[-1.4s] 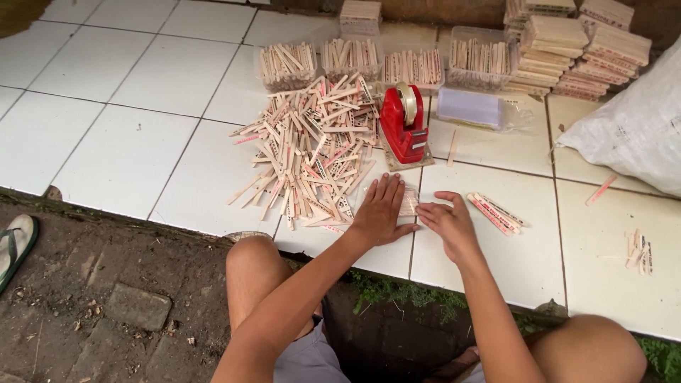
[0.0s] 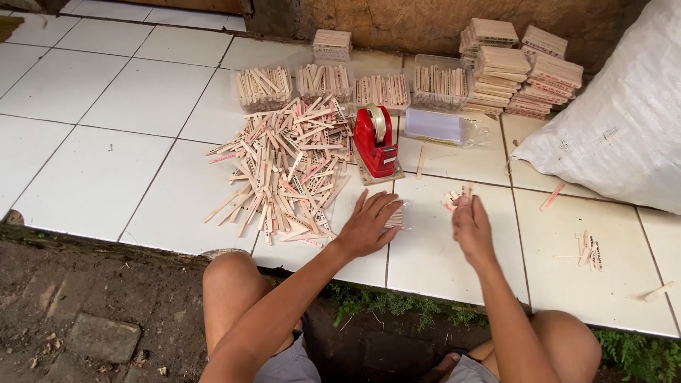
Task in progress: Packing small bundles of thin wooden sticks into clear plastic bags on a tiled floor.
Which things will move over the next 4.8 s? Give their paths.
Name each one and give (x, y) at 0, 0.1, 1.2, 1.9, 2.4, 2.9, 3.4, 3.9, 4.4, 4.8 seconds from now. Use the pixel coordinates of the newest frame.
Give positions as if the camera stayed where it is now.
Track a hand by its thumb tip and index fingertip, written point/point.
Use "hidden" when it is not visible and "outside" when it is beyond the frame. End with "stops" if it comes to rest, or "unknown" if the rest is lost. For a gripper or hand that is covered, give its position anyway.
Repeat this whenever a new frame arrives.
clear plastic bag of sticks: (392, 214) (376, 207) (376, 207) (376, 207) (376, 207) (376, 207) (376, 207) (382, 208) stops
small bunch of wooden sticks: (458, 198) (464, 212) stops
printed wooden stick: hidden (435, 213) (398, 210) (397, 209) (393, 208) (385, 208) (380, 202) (370, 191) (421, 188) (425, 207)
left hand: (399, 226)/(403, 202) (409, 222)/(411, 198) (403, 215)/(403, 202) (394, 211)/(398, 202) (391, 212)/(390, 198) (386, 209)/(385, 198) (382, 205)/(382, 197) (371, 193)/(371, 188) (378, 213)/(386, 198) (387, 222)/(388, 202)
right hand: (467, 199)/(454, 205) (443, 204)/(429, 223) (404, 221)/(395, 241) (404, 223)/(403, 218) (400, 219)/(403, 214) (390, 223)/(391, 219) (380, 214)/(383, 213) (372, 204)/(378, 201) (424, 194)/(428, 190) (431, 214)/(434, 216)

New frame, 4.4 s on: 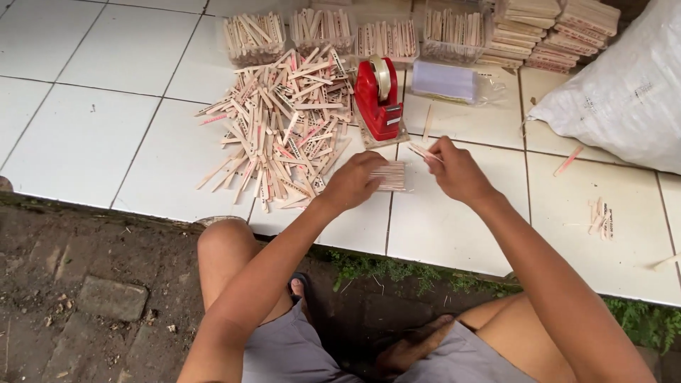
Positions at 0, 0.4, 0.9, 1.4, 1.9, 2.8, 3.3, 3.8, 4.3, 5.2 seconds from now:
clear plastic bag of sticks: (387, 176) (386, 178) (382, 180) (386, 181) (387, 181) (384, 182) (381, 180) (379, 177) (380, 175) (364, 174)
printed wooden stick: (425, 153) (428, 173) (428, 181) (419, 190) (405, 191) (400, 195) (399, 194) hidden hidden hidden
left hand: (378, 179)/(387, 164) (387, 189)/(389, 168) (385, 193)/(387, 165) (384, 192)/(389, 169) (381, 192)/(390, 169) (388, 194)/(392, 169) (388, 196)/(384, 163) (389, 203)/(381, 160) (395, 206)/(382, 161) (397, 212)/(386, 165)
right hand: (427, 160)/(432, 156) (433, 181)/(437, 183) (433, 190)/(429, 182) (434, 201)/(428, 192) (418, 199)/(411, 190) (428, 207)/(418, 202) (408, 201)/(412, 191) (405, 194)/(405, 184) (403, 187)/(402, 177) (398, 168)/(400, 157)

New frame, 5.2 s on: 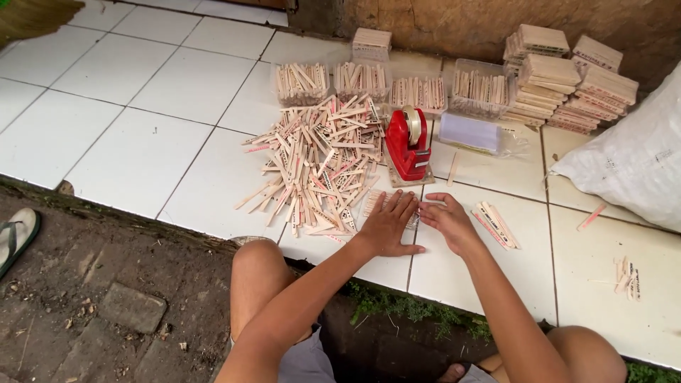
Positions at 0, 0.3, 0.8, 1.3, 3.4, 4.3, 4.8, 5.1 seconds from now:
small bunch of wooden sticks: (496, 226) (491, 215) (491, 208) (478, 199) (498, 215) (482, 208) stops
left hand: (424, 248)/(414, 202) (421, 241)/(414, 203) (419, 236)/(415, 201) (417, 232)/(414, 200) (498, 319)/(518, 312) (409, 208)/(409, 185) stops
right hand: (427, 206)/(429, 196) (482, 226)/(502, 206) (493, 218)/(501, 212) (473, 202)/(483, 198) (473, 198)/(486, 196) (476, 101)/(479, 102) (473, 96)/(476, 105) (466, 91)/(472, 101)

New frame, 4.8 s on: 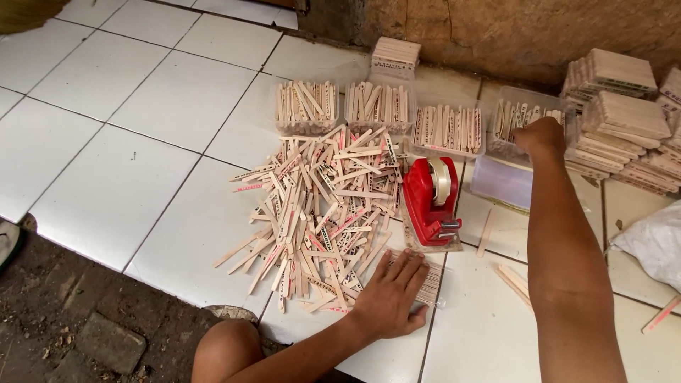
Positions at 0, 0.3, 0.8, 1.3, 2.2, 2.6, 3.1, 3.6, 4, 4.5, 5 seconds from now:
clear plastic bag of sticks: (419, 281) (420, 280) (420, 281) (419, 281) (419, 281) (420, 281) (423, 261) (425, 292) (429, 294) (426, 294) (425, 289)
green-printed wooden stick: hidden hidden (562, 105) (558, 105) (552, 103) (556, 91) (511, 277) (481, 332) (461, 339) (446, 342) (461, 346)
dark-printed wooden stick: hidden hidden hidden hidden hidden (573, 102) (551, 289) (503, 335) (486, 343) (456, 356) (492, 359)
left hand: (424, 308)/(424, 264) (424, 308)/(425, 264) (423, 309)/(423, 268) (424, 309)/(424, 268) (424, 309)/(424, 269) (424, 311)/(423, 270) (426, 303)/(429, 266) (428, 342)/(437, 308) (428, 338)/(444, 311) (433, 344)/(442, 308) (435, 330)/(441, 299)
right hand: (520, 137)/(524, 148) (512, 130)/(518, 143) (555, 124)/(564, 116) (511, 126)/(523, 139) (521, 125)/(531, 127) (547, 112)/(555, 116) (514, 303)/(522, 284) (506, 350)/(498, 353) (487, 355)/(477, 356) (458, 356)/(454, 348) (492, 367)/(484, 359)

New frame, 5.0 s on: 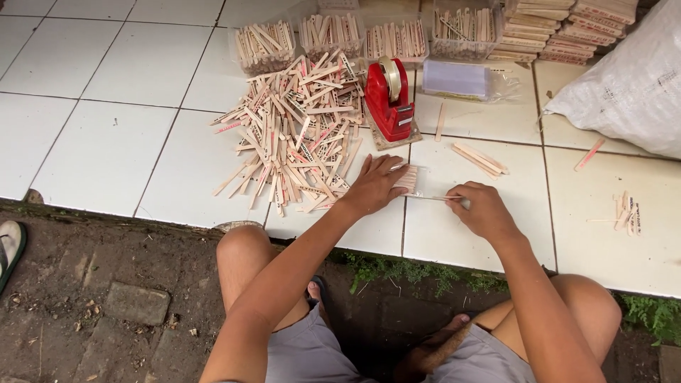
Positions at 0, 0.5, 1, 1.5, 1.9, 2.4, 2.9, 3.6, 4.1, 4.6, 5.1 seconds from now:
dark-printed wooden stick: (452, 198) (431, 198) (427, 181) (448, 182) (438, 187) (434, 173) (440, 170) (423, 172) hidden hidden hidden
left hand: (405, 189)/(407, 167) (407, 192)/(407, 164) (412, 193)/(411, 164) (407, 185)/(407, 159) (406, 180)/(402, 162) (406, 181)/(403, 164) (419, 197)/(411, 162) (420, 204)/(409, 161) stops
right hand: (453, 204)/(447, 200) (423, 206)/(417, 192) (421, 199)/(421, 181) (464, 183)/(460, 190) (449, 190)/(442, 186) (438, 178)/(437, 173) (446, 174)/(452, 168) (442, 175)/(443, 160) (437, 174)/(435, 161) (429, 183)/(427, 171) (441, 171)/(442, 162)

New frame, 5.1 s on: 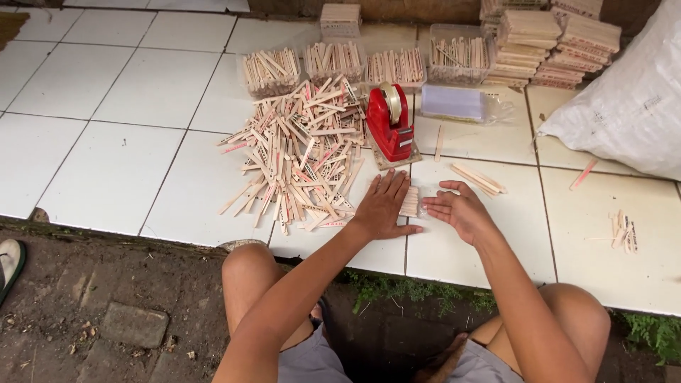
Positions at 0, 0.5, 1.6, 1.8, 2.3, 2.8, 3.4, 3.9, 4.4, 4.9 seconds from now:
clear plastic bag of sticks: (402, 200) (405, 202) (389, 204) (389, 204) (389, 204) (396, 204) stops
small bunch of wooden sticks: (478, 178) (473, 170) (428, 175) (460, 169) (474, 183) stops
thin wooden stick: hidden hidden (410, 195) (410, 197) (422, 207) (444, 209) (439, 212) (432, 217) (425, 215) (416, 216)
left hand: (423, 230)/(407, 179) (412, 208)/(409, 181) (403, 178)/(411, 182) (403, 178)/(402, 170) (422, 193)/(429, 183) (402, 201)/(396, 177) (404, 202)/(395, 180) (406, 204)/(394, 179) (408, 211)/(393, 179) (407, 210)/(393, 178)
right hand: (441, 192)/(441, 184) (478, 178)/(481, 172) (432, 184)/(423, 191) (468, 175)/(468, 180) (429, 225)/(433, 209) (460, 212)/(456, 211) (437, 216)/(434, 211) (428, 221)/(425, 216) (426, 218)/(426, 216) (424, 217)/(423, 218)

